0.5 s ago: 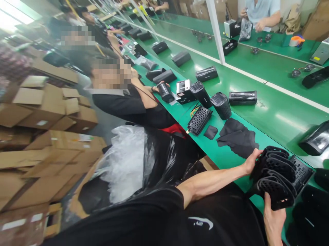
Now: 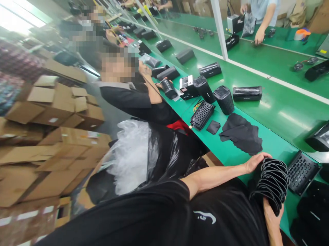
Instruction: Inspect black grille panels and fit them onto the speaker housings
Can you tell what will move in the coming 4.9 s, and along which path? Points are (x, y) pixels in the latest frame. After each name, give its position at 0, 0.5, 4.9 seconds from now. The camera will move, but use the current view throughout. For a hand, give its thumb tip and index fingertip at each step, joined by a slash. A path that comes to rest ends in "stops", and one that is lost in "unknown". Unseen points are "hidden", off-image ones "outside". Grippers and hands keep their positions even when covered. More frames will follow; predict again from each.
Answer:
stack of black grille panels: (271, 183) (300, 185) (295, 188)

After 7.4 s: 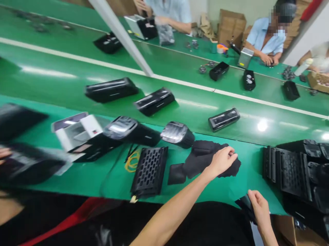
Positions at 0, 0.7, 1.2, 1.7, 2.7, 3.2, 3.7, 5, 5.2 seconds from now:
black perforated grille panel: hidden (298, 172) (242, 169) (245, 176) (237, 180) (237, 182) (238, 183) (240, 182) (242, 181)
black mesh fabric piece: (247, 207) (273, 225) (254, 201) (248, 176) (238, 180) (238, 182) (239, 183) (241, 183) (242, 181)
left hand: (235, 156)/(234, 154) (291, 153)/(295, 154) (238, 158)/(235, 156) (230, 160)/(231, 163) (223, 170)/(225, 162) (222, 168)/(226, 163) (223, 173)/(227, 165) (222, 178)/(228, 162) (222, 177)/(228, 162)
right hand: (251, 189)/(251, 197) (282, 213)/(273, 218) (255, 190)/(253, 193) (261, 170)/(266, 173) (251, 180)/(255, 180) (252, 180)/(254, 179) (253, 180)/(256, 181) unknown

